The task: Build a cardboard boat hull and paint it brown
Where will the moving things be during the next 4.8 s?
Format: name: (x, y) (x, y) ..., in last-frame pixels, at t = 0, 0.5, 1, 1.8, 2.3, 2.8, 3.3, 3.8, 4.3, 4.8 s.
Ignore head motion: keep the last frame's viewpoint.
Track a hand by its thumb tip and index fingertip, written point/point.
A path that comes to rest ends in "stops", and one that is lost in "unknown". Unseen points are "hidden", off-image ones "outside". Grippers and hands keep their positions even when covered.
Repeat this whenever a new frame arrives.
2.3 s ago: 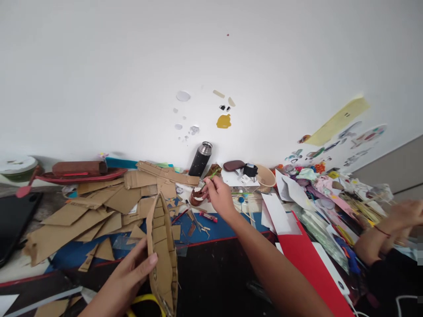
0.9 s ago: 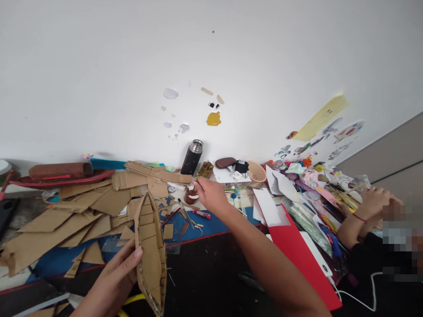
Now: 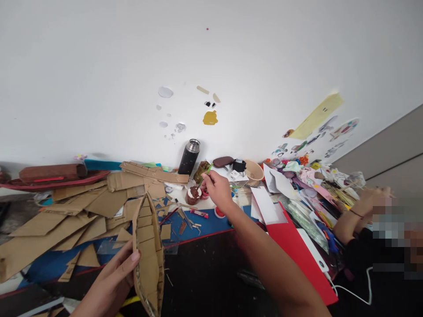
cardboard boat hull: (148, 254) (149, 254) (149, 254) (151, 256) (146, 255) (144, 251) (134, 234) (126, 227) (134, 231) (132, 230)
green-handled paintbrush: (204, 178) (200, 180) (205, 177) (205, 174) (209, 182) (213, 185) (219, 189) (184, 229) (173, 235) (175, 238)
left hand: (145, 246)/(151, 229) (146, 248)/(151, 230) (147, 249)/(151, 231) (146, 248)/(152, 229) (136, 244)/(149, 235) (137, 241)/(147, 232) (127, 232)/(138, 223) (118, 228)/(134, 216) (127, 231)/(141, 214) (124, 230)/(139, 217)
right hand: (203, 174)/(203, 183) (199, 177)/(197, 183) (204, 171)/(207, 181) (204, 170)/(205, 177) (204, 180)/(202, 185) (208, 182)/(205, 189) (219, 183)/(214, 188) (186, 217)/(179, 229) (171, 230)/(163, 239) (171, 233)/(163, 244)

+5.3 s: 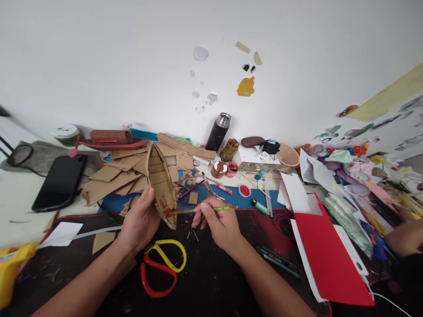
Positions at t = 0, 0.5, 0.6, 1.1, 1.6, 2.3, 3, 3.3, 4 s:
cardboard boat hull: (161, 185) (159, 183) (156, 182) (163, 185) (153, 179) (155, 183) (160, 185) (162, 188) (165, 189)
green-handled paintbrush: (202, 210) (201, 206) (201, 212) (202, 204) (201, 212) (199, 211) (196, 206) (194, 206) (201, 199)
left hand: (157, 185)/(166, 177) (155, 185)/(164, 178) (153, 183)/(162, 177) (162, 189)/(165, 179) (153, 183)/(155, 173) (152, 183)/(161, 176) (155, 185)/(168, 181) (157, 186)/(171, 184) (159, 187)/(171, 187)
right hand: (201, 202)/(193, 213) (198, 200)/(189, 210) (198, 205)/(189, 216) (192, 200)/(185, 205) (195, 207)/(189, 216) (191, 207)/(184, 217) (192, 200)/(182, 210) (190, 198)/(180, 208) (195, 193)/(185, 202)

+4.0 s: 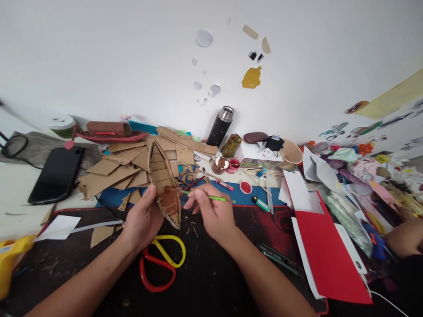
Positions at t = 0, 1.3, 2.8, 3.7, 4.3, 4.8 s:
cardboard boat hull: (165, 184) (165, 186) (165, 187) (159, 180) stops
green-handled paintbrush: (202, 195) (199, 195) (199, 197) (204, 212) (206, 210) (202, 214)
left hand: (158, 183)/(171, 182) (160, 185)/(174, 184) (159, 182)/(179, 181) (149, 178)/(168, 177) (150, 177)/(166, 175) (153, 178)/(165, 173)
right hand: (196, 190)/(185, 199) (193, 188)/(182, 198) (196, 191)/(185, 200) (200, 198)/(192, 219) (202, 198)/(194, 219) (197, 201)/(191, 220)

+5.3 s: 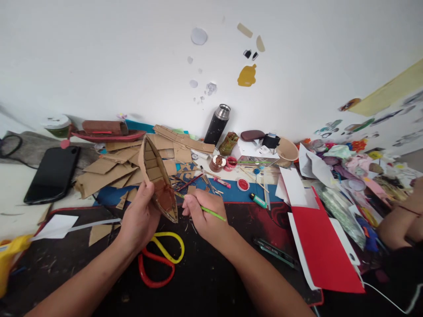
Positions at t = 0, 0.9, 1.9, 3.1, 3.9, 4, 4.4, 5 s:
cardboard boat hull: (159, 178) (156, 177) (157, 177) (154, 177) (151, 178) (151, 178) (147, 175) (153, 176)
green-handled paintbrush: (196, 205) (193, 218) (190, 215) (193, 218) (199, 214) (200, 216) (201, 221) (197, 217)
left hand: (155, 180)/(163, 172) (154, 178)/(160, 172) (155, 179)/(161, 171) (153, 179)/(160, 170) (146, 176)/(157, 172) (145, 175)/(155, 173) (140, 173)/(151, 170) (152, 179)/(156, 171)
right hand: (186, 195)/(183, 212) (177, 208)/(180, 220) (172, 209)/(178, 218) (179, 213)/(181, 224) (190, 205)/(185, 219) (192, 207)/(188, 223) (195, 214)/(190, 233) (183, 209)/(182, 221)

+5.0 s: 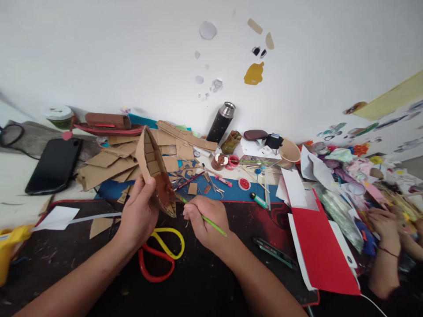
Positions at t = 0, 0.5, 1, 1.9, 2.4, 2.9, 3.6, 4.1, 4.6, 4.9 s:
cardboard boat hull: (156, 172) (155, 171) (147, 166) (143, 165) (145, 165) (146, 166) (138, 163) (139, 165) stops
green-handled paintbrush: (199, 214) (201, 216) (201, 226) (203, 223) (206, 216) (206, 210) (204, 217) (208, 214) (203, 214) (205, 214)
left hand: (156, 175)/(159, 166) (156, 175)/(157, 167) (148, 173)/(149, 168) (140, 169)/(146, 167) (141, 167)/(149, 164) (141, 167)/(151, 160) (128, 165)/(143, 154) (129, 165)/(145, 156) unknown
right hand: (187, 206)/(184, 218) (189, 206)/(185, 219) (188, 218)/(188, 233) (196, 215)/(190, 236) (203, 205)/(197, 226) (206, 197)/(200, 218) (204, 204)/(198, 226) (208, 201)/(200, 223) (201, 204)/(194, 224) (202, 202)/(194, 224)

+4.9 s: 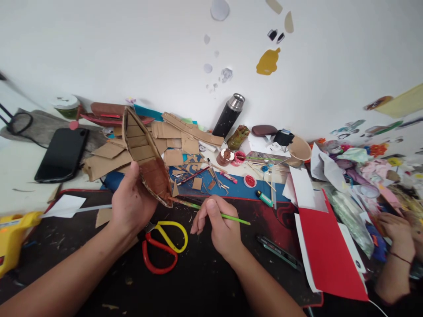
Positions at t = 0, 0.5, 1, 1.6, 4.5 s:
cardboard boat hull: (147, 158) (148, 159) (155, 162) (153, 161) (146, 152)
green-handled paintbrush: (210, 210) (203, 211) (206, 206) (201, 205) (211, 199)
left hand: (134, 159)/(155, 152) (137, 158)/(157, 154) (145, 160)/(162, 156) (143, 158)/(164, 154) (145, 157)/(151, 160)
right hand: (208, 198)/(198, 219) (203, 199)/(194, 219) (204, 193)/(196, 214) (199, 190)/(193, 211) (209, 185)/(199, 202)

